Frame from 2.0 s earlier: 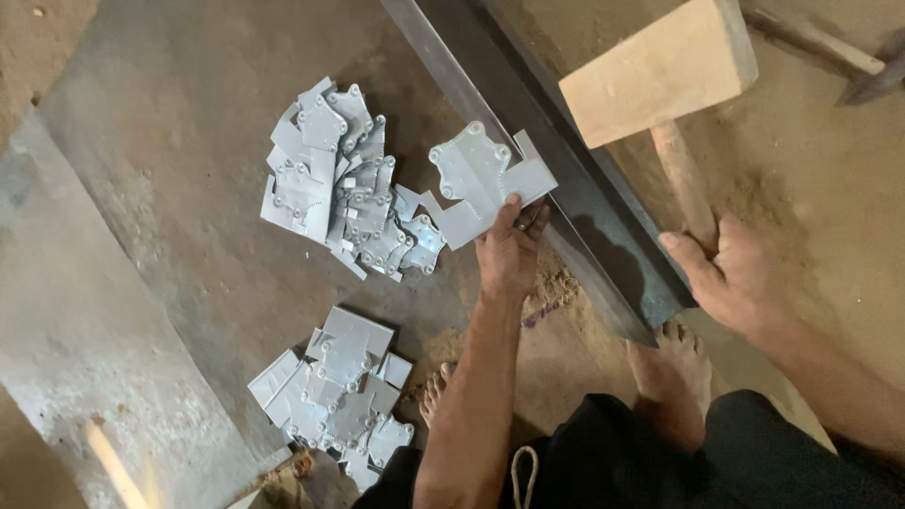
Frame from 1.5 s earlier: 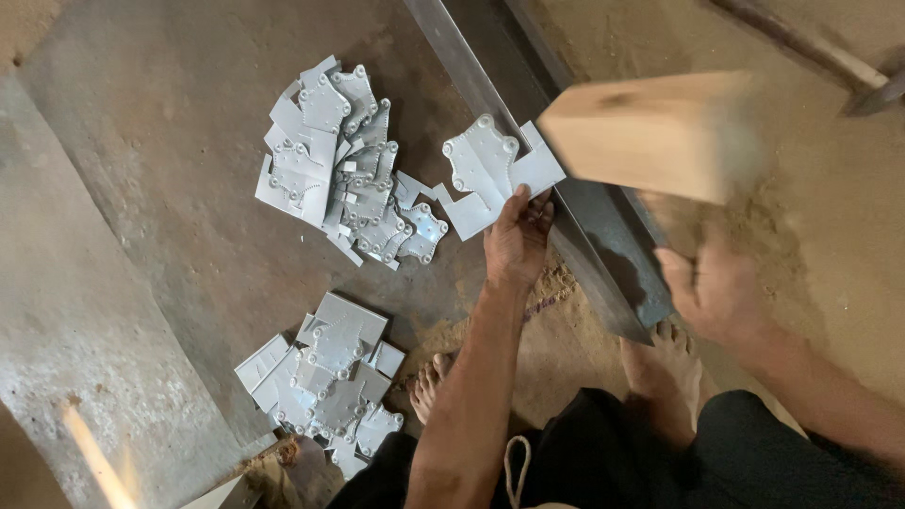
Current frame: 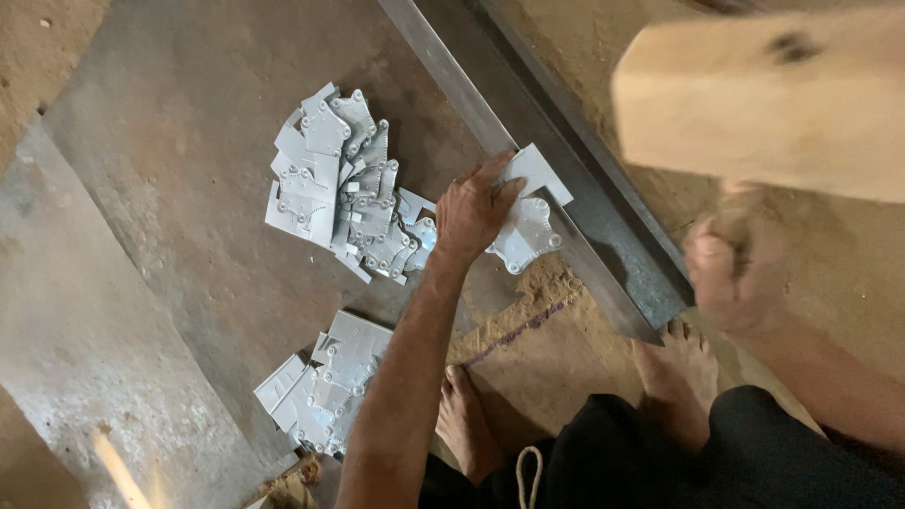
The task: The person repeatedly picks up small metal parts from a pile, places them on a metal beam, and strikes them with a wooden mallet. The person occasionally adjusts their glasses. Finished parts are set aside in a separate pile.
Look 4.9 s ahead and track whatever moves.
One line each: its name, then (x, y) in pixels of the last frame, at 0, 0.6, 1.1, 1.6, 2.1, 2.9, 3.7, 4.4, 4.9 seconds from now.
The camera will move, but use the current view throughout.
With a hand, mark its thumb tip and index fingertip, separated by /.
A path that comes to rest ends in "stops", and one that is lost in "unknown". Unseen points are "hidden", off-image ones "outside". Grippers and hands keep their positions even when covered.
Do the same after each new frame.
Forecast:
wooden mallet: (756, 134) (727, 86) (624, 177) (614, 181) (599, 164) (655, 165) (735, 121) (645, 155) (715, 156)
notched silver metal plate: (523, 212) (524, 217) (340, 384) stops
notched silver metal plate: (307, 195) (307, 195) (307, 195) (311, 162) (340, 175) (498, 200) (503, 203) (501, 203) (483, 221)
left hand: (523, 184)/(508, 154) (526, 186)/(512, 162) (364, 327)/(363, 304) (323, 216)/(321, 206) (374, 190)/(383, 181) (526, 207)/(526, 193) (532, 212)/(530, 200) (533, 213)/(529, 201) (474, 187)/(476, 188)
right hand: (708, 234)/(700, 249) (710, 182)/(692, 225) (653, 260)/(660, 291) (643, 251)/(659, 293) (636, 240)/(646, 278) (696, 260)/(712, 282) (727, 226)/(724, 254) (691, 223)/(696, 266) (719, 245)/(726, 283)

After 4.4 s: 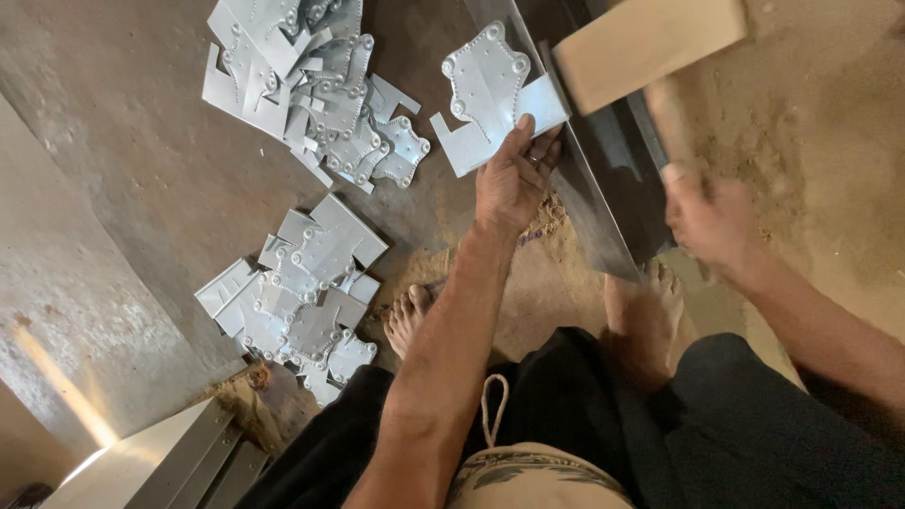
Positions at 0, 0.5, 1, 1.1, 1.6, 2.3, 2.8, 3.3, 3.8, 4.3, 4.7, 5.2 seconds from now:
wooden mallet: (656, 73) (729, 86) (820, 65) (846, 59) (654, 65) (730, 130) (730, 130) (730, 130) (730, 130) (730, 130) (755, 132) (809, 65)
notched silver metal plate: (495, 102) (475, 116) (525, 130) (526, 132) (525, 137) (309, 296) stops
notched silver metal plate: (263, 23) (263, 23) (263, 23) (263, 23) (263, 23) (263, 23) outside outside (733, 180) (647, 88) (494, 59) (488, 65)
notched silver metal plate: hidden hidden hidden hidden hidden hidden hidden (335, 15) (426, 68) stops
left hand: (527, 122)/(523, 109) (464, 77)/(468, 78) (529, 96)/(520, 59) (529, 97)/(519, 62) (528, 97)/(518, 68) (310, 203)/(313, 186) (308, 13)/outside outside (546, 131)/(576, 127) (571, 154)/(575, 131) (495, 113)/(504, 93) (494, 113)/(506, 95)
right hand: (699, 153)/(690, 202) (717, 183)/(714, 224) (798, 156)/(775, 210) (781, 164)/(751, 206) (676, 159)/(674, 209) (611, 299)/(623, 280) (614, 278)/(640, 271) (689, 268)/(703, 264) (705, 186)/(668, 184) (699, 148)/(696, 144) (752, 220)/(760, 229) (731, 179)/(730, 201)

